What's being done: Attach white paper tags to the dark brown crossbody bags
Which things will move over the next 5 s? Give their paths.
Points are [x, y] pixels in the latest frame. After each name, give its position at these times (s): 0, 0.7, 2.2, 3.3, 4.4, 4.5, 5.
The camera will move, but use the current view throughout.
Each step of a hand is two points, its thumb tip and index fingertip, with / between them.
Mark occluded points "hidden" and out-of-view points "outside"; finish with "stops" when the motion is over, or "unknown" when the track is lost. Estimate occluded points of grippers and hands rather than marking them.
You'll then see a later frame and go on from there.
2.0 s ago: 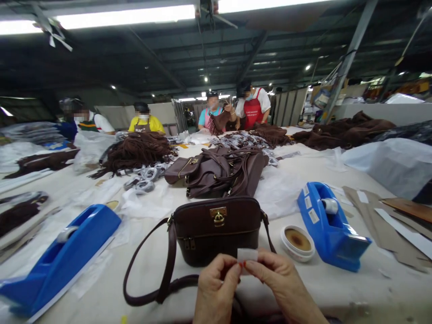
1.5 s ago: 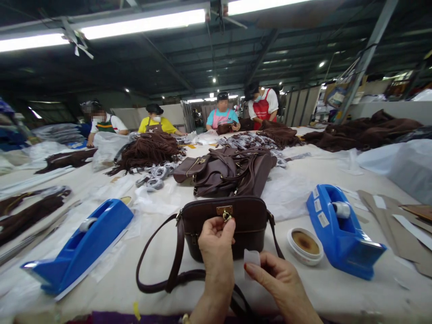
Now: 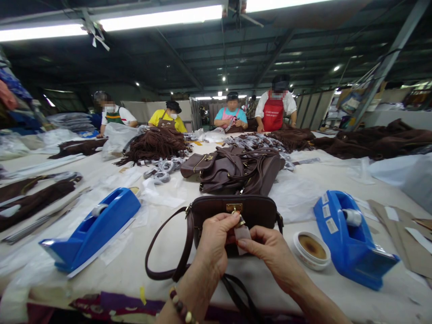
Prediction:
right hand: [239, 240]/[247, 247] [240, 235]/[245, 243] [241, 234]/[247, 245] [240, 234]/[249, 244] [238, 227]/[243, 238] [240, 227]/[243, 236] [243, 224]/[240, 232]

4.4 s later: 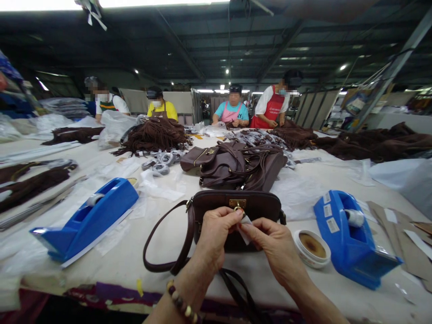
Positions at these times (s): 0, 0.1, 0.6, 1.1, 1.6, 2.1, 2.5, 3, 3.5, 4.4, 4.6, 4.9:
white paper tag: [245, 229] [245, 229] [247, 229] [248, 231] [248, 232] [247, 232] [252, 238] [242, 234] [244, 234] [237, 224] [237, 220] [237, 219]
left hand: [245, 211]/[243, 219] [245, 211]/[243, 219] [246, 212]/[243, 220] [245, 212]/[241, 215] [246, 212]/[243, 214] [246, 212]/[241, 213] [244, 213]/[241, 215] [246, 216]/[242, 215] [245, 214]/[241, 216] [234, 212]/[236, 207] [238, 217]/[239, 211] [233, 220]/[241, 214]
right hand: [241, 224]/[245, 234] [243, 223]/[245, 233] [246, 221]/[242, 228] [245, 223]/[243, 226] [254, 222]/[246, 226] [252, 231]/[242, 218] [249, 242]/[248, 243] [242, 240]/[241, 245] [240, 237]/[240, 243] [238, 218]/[236, 222] [239, 215]/[236, 220] [240, 210]/[236, 214]

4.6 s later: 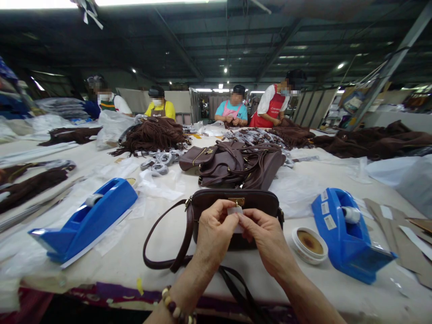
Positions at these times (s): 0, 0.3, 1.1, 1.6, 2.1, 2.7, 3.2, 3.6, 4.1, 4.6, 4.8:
left hand: [237, 215]/[238, 209] [232, 218]/[239, 213] [233, 206]/[233, 209] [241, 204]/[241, 210] [242, 210]/[241, 211] [238, 212]/[239, 213] [238, 213]/[244, 213] [237, 215]/[246, 216] [238, 214]/[239, 212] stops
right hand: [237, 213]/[235, 218] [239, 208]/[235, 212] [242, 203]/[237, 208] [244, 203]/[240, 207] [242, 204]/[240, 210] [243, 207]/[242, 213] [242, 209]/[243, 216] [241, 211]/[241, 214] [239, 211]/[238, 211] [241, 208]/[237, 209] [241, 206]/[237, 211]

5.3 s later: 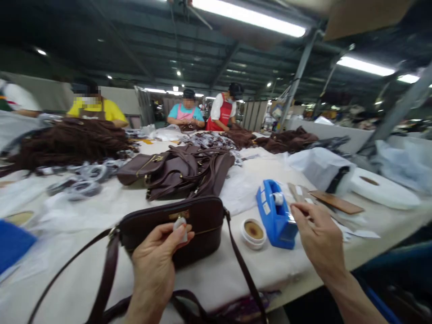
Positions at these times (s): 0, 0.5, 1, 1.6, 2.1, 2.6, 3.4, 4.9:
white paper tag: [180, 230] [182, 230] [182, 229] [182, 227] [181, 230] [180, 229] [176, 232] [189, 233]
piece of clear tape: hidden [296, 221] [311, 231] [296, 256] [189, 246] [183, 227] [177, 228] hidden
left hand: [189, 224]/[182, 226] [185, 230]/[180, 226] [185, 230]/[180, 226] [184, 223]/[180, 223] [183, 228]/[185, 226] [183, 230]/[186, 227] [181, 233]/[175, 223] [186, 222]/[190, 226]
right hand: [294, 211]/[291, 210] [292, 211]/[293, 220] [310, 230]/[308, 235] [299, 260]/[295, 263] [194, 255]/[204, 266] [185, 225]/[196, 234] [180, 220]/[198, 227] [181, 236]/[190, 230]

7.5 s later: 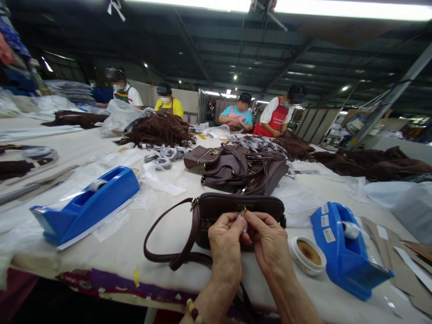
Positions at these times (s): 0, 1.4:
right hand: [248, 213]/[250, 217] [250, 233]/[247, 226]

